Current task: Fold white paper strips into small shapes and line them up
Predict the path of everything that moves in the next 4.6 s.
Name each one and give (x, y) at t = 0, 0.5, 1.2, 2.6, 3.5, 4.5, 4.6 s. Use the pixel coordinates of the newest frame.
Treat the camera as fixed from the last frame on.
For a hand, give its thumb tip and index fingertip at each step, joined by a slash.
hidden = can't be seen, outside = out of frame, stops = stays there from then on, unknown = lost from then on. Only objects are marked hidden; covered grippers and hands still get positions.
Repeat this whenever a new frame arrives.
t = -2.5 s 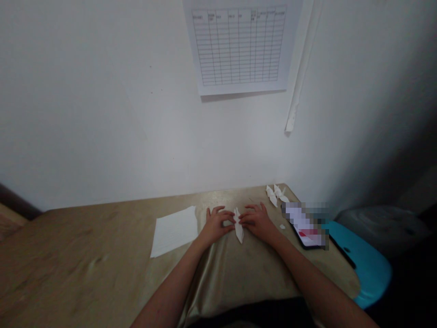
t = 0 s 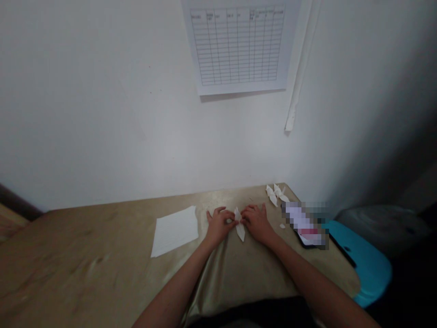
left hand: (237, 221)/(236, 222) (236, 220)/(236, 223) (236, 221)/(234, 223) (237, 222)/(238, 210) (237, 222)/(237, 219) (238, 223)/(236, 210) (238, 222)/(236, 209)
right hand: (243, 220)/(240, 220) (241, 219)/(240, 220) (241, 220)/(241, 220) (241, 221)/(239, 215) (241, 221)/(241, 220) (243, 222)/(237, 212) (243, 222)/(237, 211)

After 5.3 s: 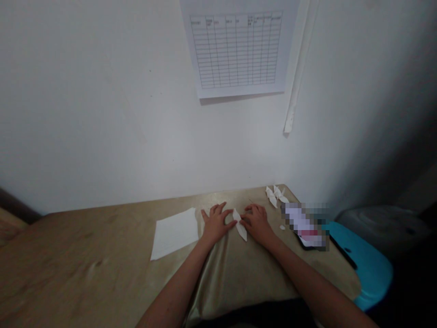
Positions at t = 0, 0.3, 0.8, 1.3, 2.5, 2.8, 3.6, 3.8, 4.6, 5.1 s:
folded white paper: (240, 225) (241, 226) (237, 224) (238, 221) (241, 225) (241, 227) (241, 228) (239, 228) (237, 218) (236, 217)
left hand: (235, 222)/(233, 210) (236, 222)/(238, 217) (234, 222)/(235, 216) (234, 221)/(232, 218) (237, 224)/(239, 218) (236, 224)/(240, 218) (236, 231)/(237, 224) (236, 233)/(238, 224) (235, 222)/(236, 223) (235, 221)/(236, 223)

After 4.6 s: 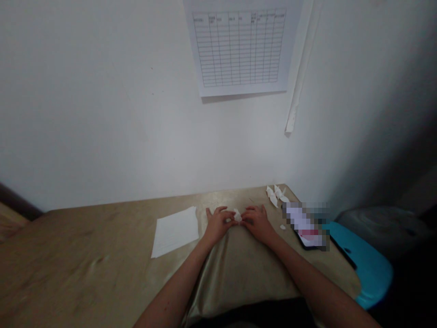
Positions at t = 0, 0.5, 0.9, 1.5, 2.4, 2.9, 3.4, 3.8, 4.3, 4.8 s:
left hand: (235, 221)/(236, 222) (235, 220)/(236, 222) (235, 221)/(234, 223) (235, 222)/(234, 224) (235, 222)/(235, 219) (236, 222)/(236, 220) (237, 224)/(236, 215) (236, 224)/(237, 210) (235, 223)/(234, 214) (236, 223)/(235, 219)
right hand: (242, 221)/(240, 222) (241, 221)/(240, 221) (241, 219)/(241, 220) (241, 219)/(241, 221) (243, 220)/(241, 220) (241, 219)/(239, 220) (240, 220)/(239, 216) (241, 221)/(239, 211) (243, 220)/(239, 210) (241, 220)/(240, 218)

